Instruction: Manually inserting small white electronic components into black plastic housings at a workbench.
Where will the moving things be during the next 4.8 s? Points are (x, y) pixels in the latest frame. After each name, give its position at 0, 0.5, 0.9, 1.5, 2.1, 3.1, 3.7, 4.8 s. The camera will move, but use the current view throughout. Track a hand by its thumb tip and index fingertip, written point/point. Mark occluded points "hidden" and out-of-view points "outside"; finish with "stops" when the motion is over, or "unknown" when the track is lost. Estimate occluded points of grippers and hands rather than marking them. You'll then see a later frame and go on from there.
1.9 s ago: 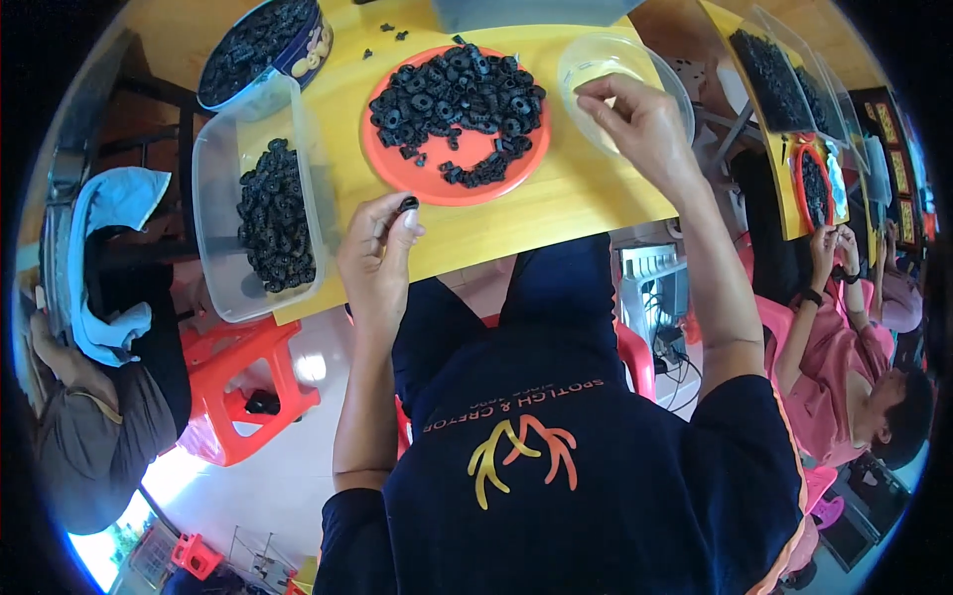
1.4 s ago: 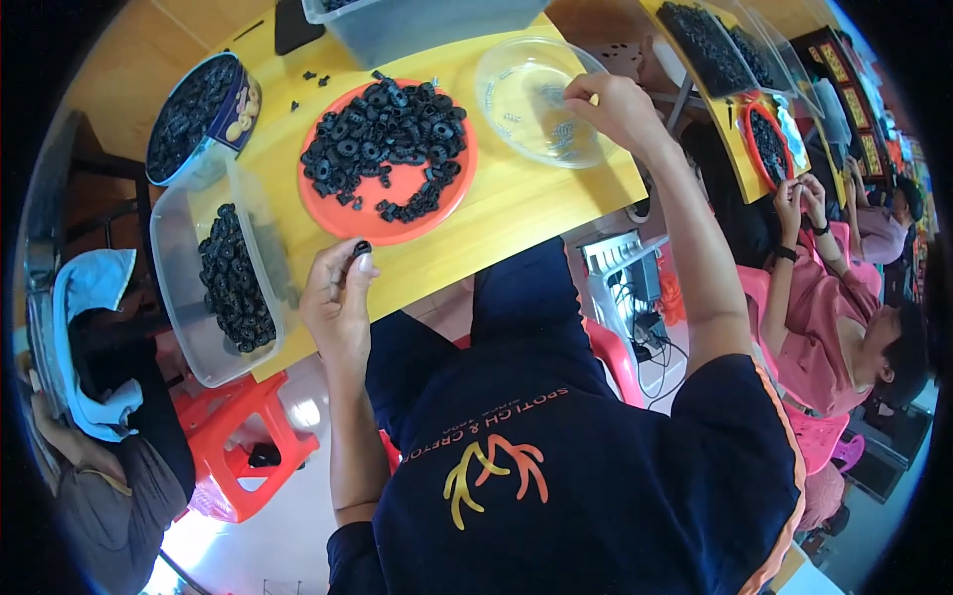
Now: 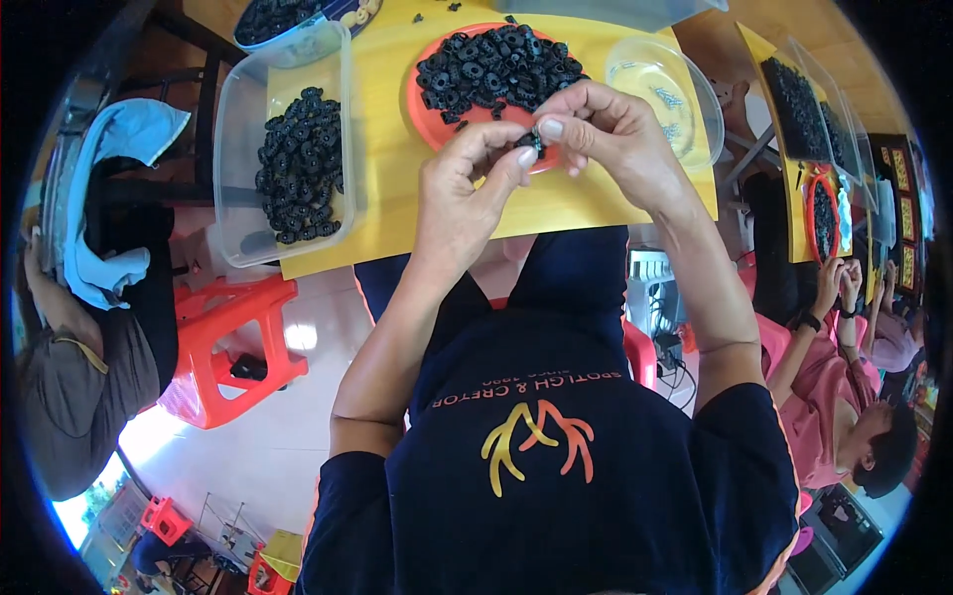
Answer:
black plastic housing: (527, 144) (489, 132) (508, 134) (652, 86) (670, 83) (651, 133) (513, 227) (482, 158)
left hand: (528, 157)/(529, 141) (488, 144)/(483, 124) (508, 146)/(506, 128) (654, 102)/(653, 82) (676, 94)/(670, 81) (646, 146)/(651, 128) (509, 238)/(513, 220) (483, 172)/(481, 150)
right hand: (551, 124)/(542, 123) (654, 94)/(655, 97) (656, 94)/(656, 94) (693, 102)/(680, 92) (694, 111)/(699, 104) (679, 140)/(673, 128) (531, 177)/(531, 170) (506, 138)/(499, 148)

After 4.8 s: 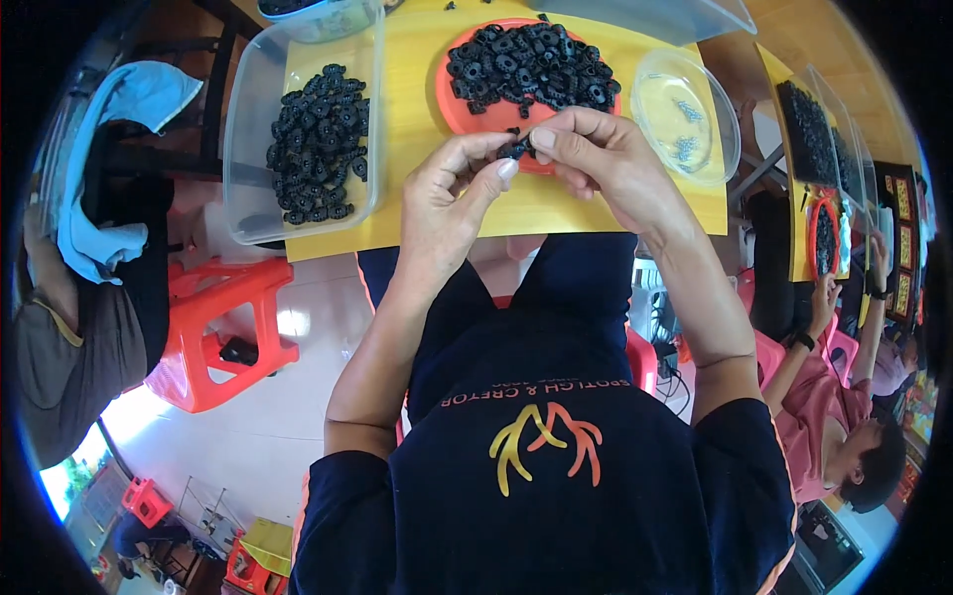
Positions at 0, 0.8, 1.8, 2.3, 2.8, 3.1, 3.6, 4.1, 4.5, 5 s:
black plastic housing: (511, 152) (528, 163) (545, 182) (561, 182) (563, 184) (570, 194) (572, 193) (580, 208) (578, 201) (589, 217)
small black plastic insert: (527, 144) (545, 161) (566, 175) (577, 183) (584, 183) (588, 192) (596, 191) (599, 208) (601, 200) (610, 216)
left hand: (511, 165)/(509, 144) (525, 174)/(527, 158) (539, 185)/(544, 178) (552, 185)/(559, 166) (565, 197)/(564, 166) (573, 208)/(573, 177) (573, 207)/(575, 178) (584, 224)/(586, 191) (578, 216)/(584, 187) (589, 229)/(600, 198)
right hand: (541, 134)/(530, 143) (556, 166)/(555, 165) (562, 185)/(569, 196) (591, 169)/(558, 190) (595, 162)/(562, 189) (602, 173)/(567, 183) (618, 166)/(567, 180) (623, 175)/(580, 208) (631, 172)/(565, 207) (642, 185)/(548, 188)

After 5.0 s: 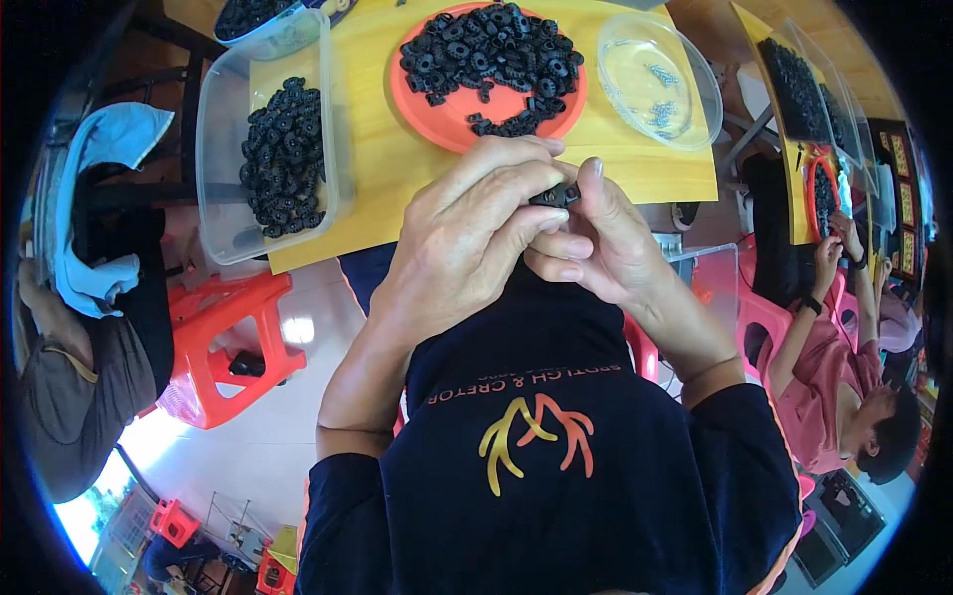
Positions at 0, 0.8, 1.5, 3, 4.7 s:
black plastic housing: (549, 196) (521, 171) (508, 169) (572, 195) hidden
small black plastic insert: (572, 192) (546, 166) hidden (594, 198) hidden
left hand: (551, 209)/(557, 175) (520, 187)/(524, 153) (512, 181)/(509, 152) (565, 207)/(580, 167) (467, 193)/(472, 171)
right hand: (604, 155)/(505, 171) (609, 135)/(545, 190) (523, 169)/(538, 164) (616, 189)/(539, 180) (494, 93)/(490, 80)

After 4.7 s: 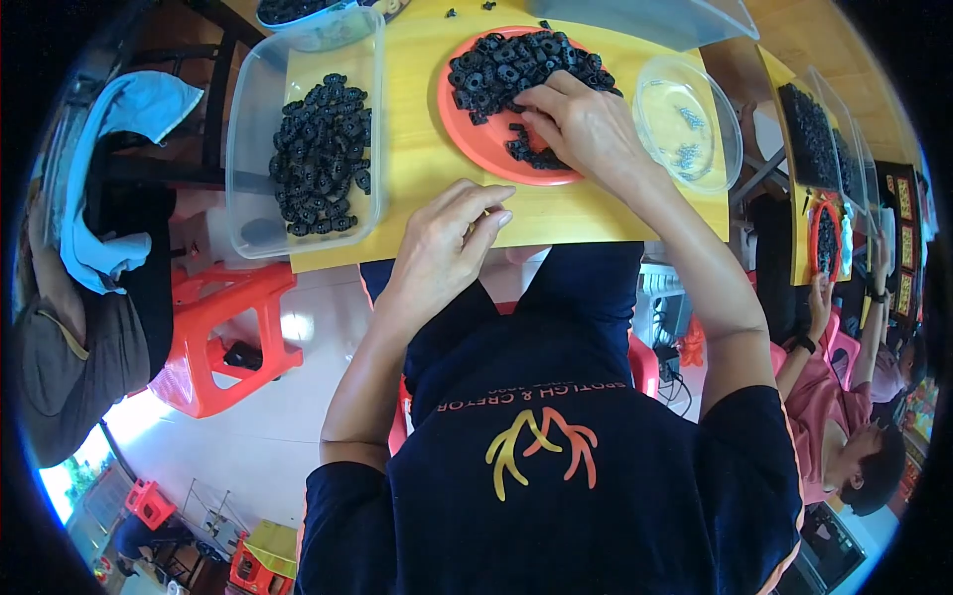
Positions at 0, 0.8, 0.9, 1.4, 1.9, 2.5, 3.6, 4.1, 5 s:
black plastic housing: hidden hidden hidden (506, 144) (544, 153) (542, 217) (499, 178) (498, 179) (519, 184)
left hand: (500, 215)/(507, 195) (500, 204)/(503, 185) (496, 201)/(498, 183) (488, 175)/(487, 155) (533, 172)/(528, 151) (530, 225)/(535, 207) (499, 190)/(499, 177) (493, 188)/(495, 175) (516, 193)/(516, 178)
right hand: (533, 119)/(530, 106) (531, 131)/(529, 115) (523, 131)/(524, 116) (519, 139)/(525, 122) (557, 165)/(555, 149) (557, 221)/(552, 208) (536, 132)/(530, 120) (592, 120)/(592, 106) (662, 124)/(664, 120)

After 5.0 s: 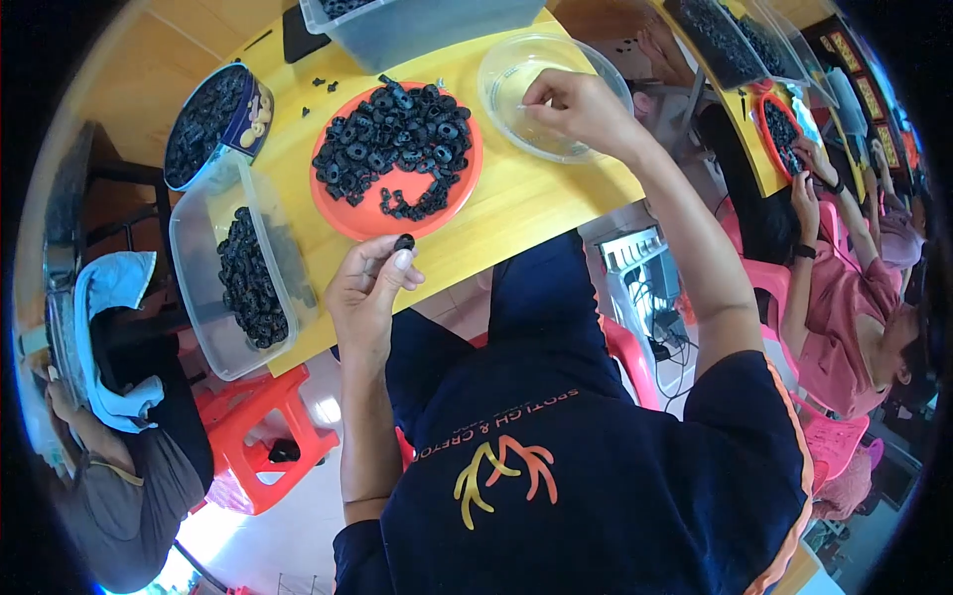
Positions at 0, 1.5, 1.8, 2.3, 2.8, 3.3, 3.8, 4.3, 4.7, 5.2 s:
black plastic housing: (404, 244) (443, 282) (404, 271) (388, 260) (374, 251) (396, 243) (405, 251) (406, 248) (413, 260) (422, 260)
left hand: (403, 254)/(401, 239) (439, 288)/(441, 266) (403, 283)/(404, 264) (387, 272)/(386, 256) (376, 263)/(374, 246) (393, 256)/(393, 235) (403, 260)/(406, 241) (405, 256)/(409, 242) (406, 269)/(411, 253) (419, 262)/(425, 248)
right hand: (529, 110)/(531, 105) (450, 285)/(446, 259) (400, 200)/(410, 194) (388, 189)/(395, 174) (387, 184)/(378, 175) (405, 228)/(393, 221) (416, 239)/(408, 231) (417, 239)/(415, 232) (432, 261)/(451, 242) (430, 261)/(468, 257)

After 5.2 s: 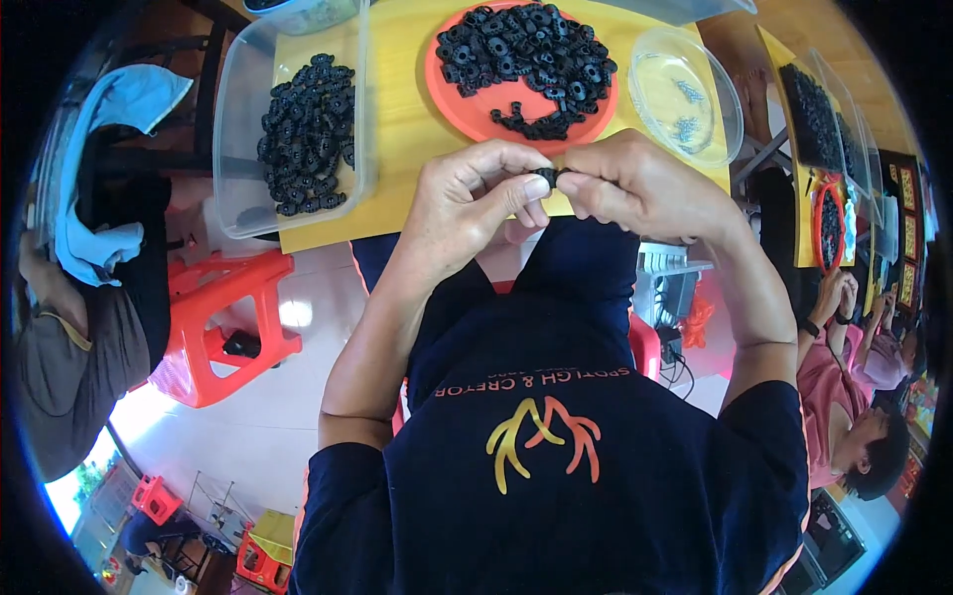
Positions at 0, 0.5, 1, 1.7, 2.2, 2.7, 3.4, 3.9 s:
black plastic housing: (543, 177) (542, 151) (548, 170) (530, 204) hidden hidden hidden hidden
left hand: (538, 177)/(547, 167) (530, 153)/(539, 142) (557, 185)/(557, 156) (539, 215)/(548, 177) (302, 132)/(282, 90) (520, 175)/(528, 155) (576, 93)/(580, 78) (545, 128)/(542, 107)
right hand: (563, 180)/(588, 195) (564, 149)/(555, 180) (574, 146)/(555, 180) (556, 192)/(530, 210) (684, 106)/(682, 99) (678, 102)/(680, 97) (681, 120)/(682, 117) (671, 122)/(670, 113)

